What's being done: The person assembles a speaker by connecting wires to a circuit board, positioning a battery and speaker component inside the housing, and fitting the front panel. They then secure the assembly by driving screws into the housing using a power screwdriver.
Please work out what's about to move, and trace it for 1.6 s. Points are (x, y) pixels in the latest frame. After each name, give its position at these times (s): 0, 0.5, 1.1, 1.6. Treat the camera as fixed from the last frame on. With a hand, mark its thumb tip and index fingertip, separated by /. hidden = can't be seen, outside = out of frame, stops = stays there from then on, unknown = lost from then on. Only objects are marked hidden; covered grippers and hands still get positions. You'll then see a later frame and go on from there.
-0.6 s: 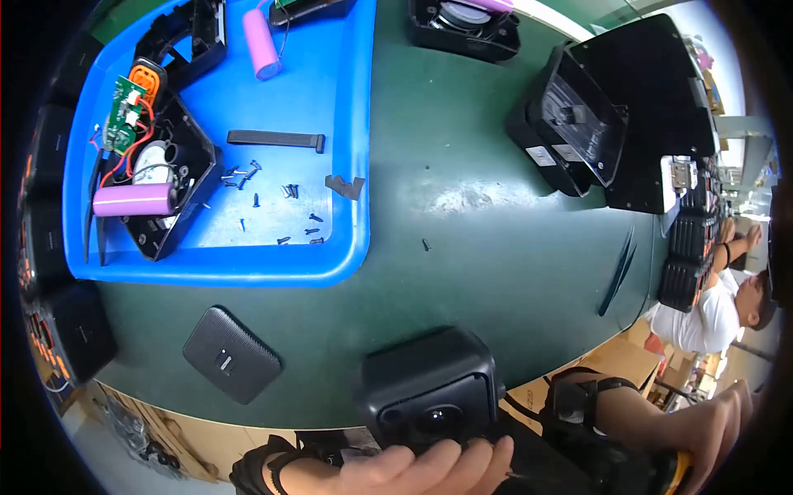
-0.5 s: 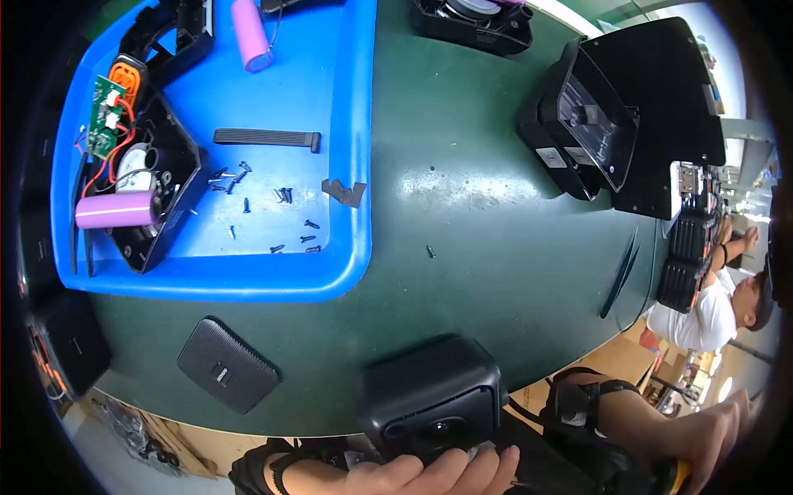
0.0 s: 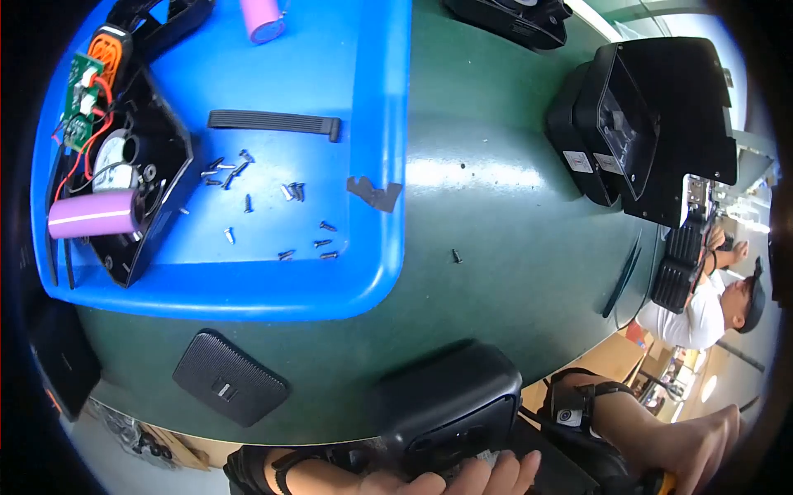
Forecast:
black cube speaker housing: (449, 411) (449, 437) (468, 437) (473, 432)
left hand: (501, 483)/(519, 466) (437, 476)/(406, 419) (455, 453)/(439, 422) (459, 451)/(451, 420)

